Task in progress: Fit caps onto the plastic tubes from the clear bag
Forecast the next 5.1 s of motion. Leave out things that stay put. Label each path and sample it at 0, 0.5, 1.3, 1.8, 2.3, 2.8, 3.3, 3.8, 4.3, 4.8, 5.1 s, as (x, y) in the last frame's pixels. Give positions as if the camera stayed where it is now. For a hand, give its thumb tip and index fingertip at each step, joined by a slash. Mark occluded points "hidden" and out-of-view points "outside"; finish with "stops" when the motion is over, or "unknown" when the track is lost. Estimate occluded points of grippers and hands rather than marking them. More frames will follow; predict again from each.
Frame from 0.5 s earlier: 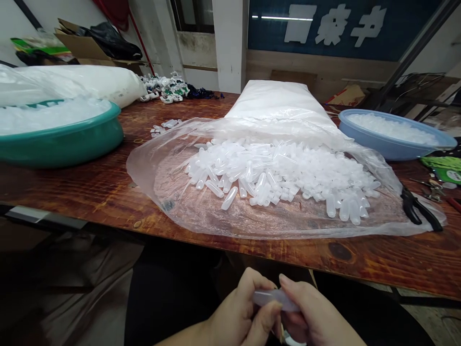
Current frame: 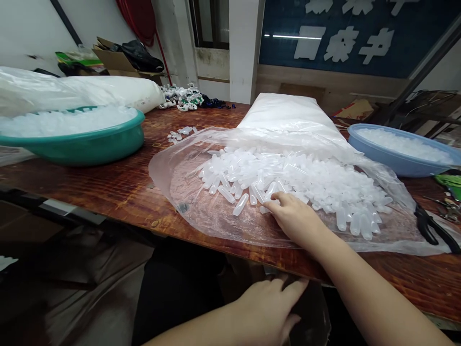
translucent plastic tube: hidden (274, 268) (278, 297) (297, 336) (286, 331) (292, 329) (293, 325) (299, 320) (308, 333) (300, 327) hidden
small translucent cap: hidden hidden (292, 247) (318, 334) (304, 336) (310, 331) (307, 311) (305, 293) (313, 303) (305, 301) hidden
left hand: (298, 324)/(310, 279) (265, 273)/(278, 254) (287, 309)/(281, 319) outside outside (290, 338)/(280, 336) (302, 339)/(290, 345) (311, 305)/(307, 342) (320, 321)/outside (307, 313)/outside (309, 290)/(309, 324)
right hand: (277, 209)/(265, 206) (281, 267)/(273, 258) (291, 256)/(281, 245) outside/(314, 328) (297, 313)/outside (309, 312)/(305, 337) (306, 310)/(309, 335) (279, 345)/(308, 286) outside/(313, 294) outside/(306, 292) (338, 296)/(334, 279)

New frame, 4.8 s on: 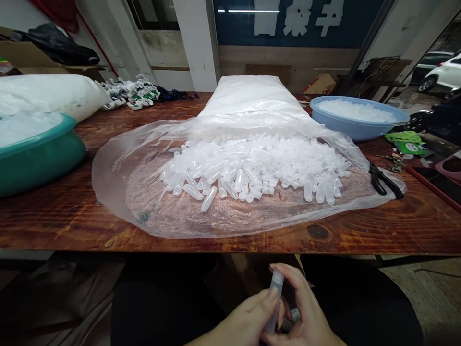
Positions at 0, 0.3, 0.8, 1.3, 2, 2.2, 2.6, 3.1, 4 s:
translucent plastic tube: (209, 199) (209, 199) (216, 212) (225, 230) (250, 286) (247, 300) (254, 281) (261, 286) hidden
small translucent cap: hidden hidden hidden (258, 237) (262, 284) (257, 302) (266, 280) (275, 284) hidden
left hand: (276, 291)/(277, 325) (280, 268)/(286, 295) (213, 207)/(212, 209) (217, 234)/(219, 226) (245, 292)/(259, 287) (245, 292)/(252, 304) (251, 282)/(259, 290) (257, 292)/(265, 289) (210, 207)/(210, 195)
right hand: (263, 328)/(278, 270) (302, 266)/(296, 253) (272, 195)/(274, 192) (263, 247)/(255, 234) (275, 299)/(257, 287) (273, 317)/(253, 300) (270, 289)/(266, 287) (273, 289)/(264, 284) (280, 185)/(281, 185)

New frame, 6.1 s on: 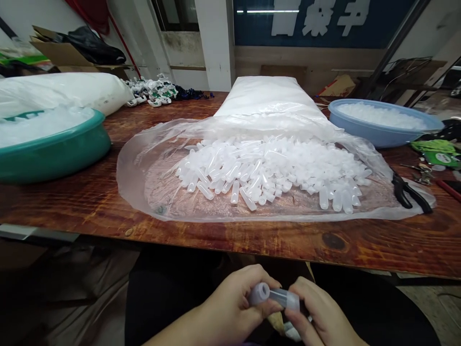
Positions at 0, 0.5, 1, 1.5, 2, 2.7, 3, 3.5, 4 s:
translucent plastic tube: (277, 297) (285, 303) (284, 274) hidden hidden hidden hidden hidden hidden
small translucent cap: (293, 302) (300, 310) (292, 276) hidden hidden hidden hidden hidden hidden
translucent plastic tube: (258, 294) (264, 298) (275, 280) (271, 280) (260, 281) (259, 289) (256, 309) (269, 315) (269, 309)
small translucent cap: hidden hidden hidden (328, 189) (310, 219) (268, 289) (268, 308) (279, 317) (281, 311)
left hand: (280, 309)/(279, 301) (284, 313)/(287, 309) (281, 286)/(289, 269) (282, 289)/(276, 287) (276, 285)/(275, 288) (255, 297)/(260, 298) (252, 314)/(252, 326) (258, 314)/(258, 324) (269, 325)/(267, 335)
right hand: (288, 314)/(287, 316) (296, 313)/(300, 311) (329, 234)/(325, 231) (317, 182)/(322, 185) (281, 302)/(268, 299) (281, 302)/(257, 275) (278, 317)/(260, 310) (277, 300)/(279, 316) (278, 310)/(286, 315)

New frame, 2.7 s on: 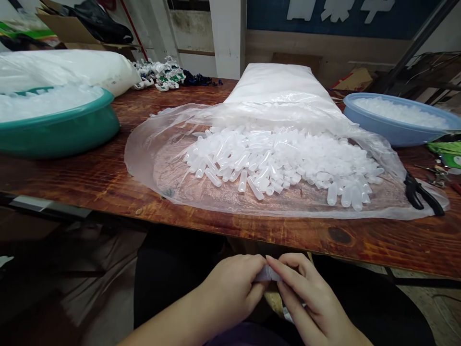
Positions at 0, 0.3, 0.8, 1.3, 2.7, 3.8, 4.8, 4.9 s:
translucent plastic tube: (263, 274) (260, 291) (272, 298) (273, 293) hidden hidden hidden hidden
small translucent cap: (274, 273) (272, 291) (282, 300) (286, 294) hidden hidden hidden hidden
small translucent cap: hidden hidden hidden hidden (293, 207) (295, 281) (294, 284) (292, 279)
translucent plastic tube: hidden hidden hidden hidden hidden (254, 277) (265, 280) (268, 283)
left hand: (259, 281)/(263, 282) (255, 296)/(255, 306) (261, 296)/(260, 305) (271, 307)/(268, 316) (256, 185)/(244, 170) (281, 296)/(276, 292) (276, 288)/(286, 285) (268, 288)/(282, 282)
right hand: (286, 287)/(265, 260) (282, 300)/(265, 292) (282, 285)/(282, 300) (284, 293)/(289, 299) (292, 208)/(288, 205) (299, 288)/(290, 275) (294, 290)/(284, 277) (290, 283)/(281, 278)

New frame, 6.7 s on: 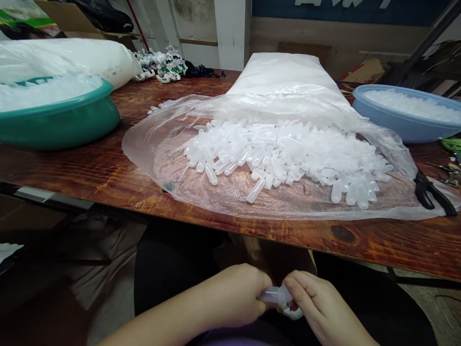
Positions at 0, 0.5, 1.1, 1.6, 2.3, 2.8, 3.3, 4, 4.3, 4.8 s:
translucent plastic tube: (271, 296) (272, 305) (270, 305) (272, 299) hidden hidden hidden hidden hidden hidden
small translucent cap: (285, 296) (287, 306) (283, 307) (286, 297) hidden hidden hidden hidden hidden hidden
translucent plastic tube: (256, 190) (256, 190) (256, 190) (256, 190) (256, 190) (258, 185) (275, 271) (282, 279) (278, 275) (283, 258)
small translucent cap: hidden hidden hidden hidden hidden (300, 193) (303, 277) (301, 285) (292, 276) hidden
left hand: (265, 303)/(265, 318) (270, 317)/(268, 328) (269, 322)/(264, 328) (277, 324)/(271, 329) (300, 297)/(286, 277) (250, 192)/(250, 189) (275, 278)/(282, 276) (271, 281)/(281, 276) (274, 279)/(281, 281) (286, 277)/(287, 255)
right hand: (282, 281)/(283, 305) (281, 300)/(287, 320) (279, 303)/(277, 310) (282, 288)/(284, 307) (297, 187)/(294, 181) (298, 197)/(295, 189) (310, 287)/(295, 273) (304, 280)/(290, 278) (287, 276)/(281, 280) (317, 243)/(310, 240)

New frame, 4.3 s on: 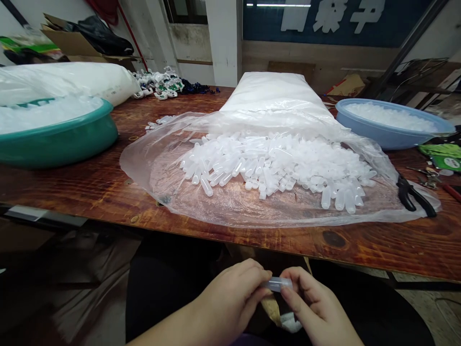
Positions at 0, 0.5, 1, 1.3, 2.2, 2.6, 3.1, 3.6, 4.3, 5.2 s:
translucent plastic tube: (272, 284) (279, 267) hidden hidden hidden hidden hidden hidden hidden hidden
translucent plastic tube: hidden hidden hidden hidden hidden hidden hidden hidden (241, 251) (250, 308)
translucent plastic tube: hidden hidden hidden hidden hidden hidden hidden hidden (265, 255) (263, 285)
small translucent cap: hidden hidden hidden hidden hidden hidden hidden hidden (293, 250) (269, 298)
left hand: (269, 288)/(276, 290) (282, 287)/(283, 264) (203, 154)/(201, 151) (247, 172)/(226, 147) unknown
right hand: (281, 284)/(277, 289) (307, 249)/(301, 246) (278, 188)/(277, 186) (279, 189)/(278, 187) (279, 190)/(278, 188) (279, 190)/(278, 188) (280, 188)/(278, 188) (281, 188)/(278, 186) (290, 258)/(286, 247) (283, 317)/(266, 303)

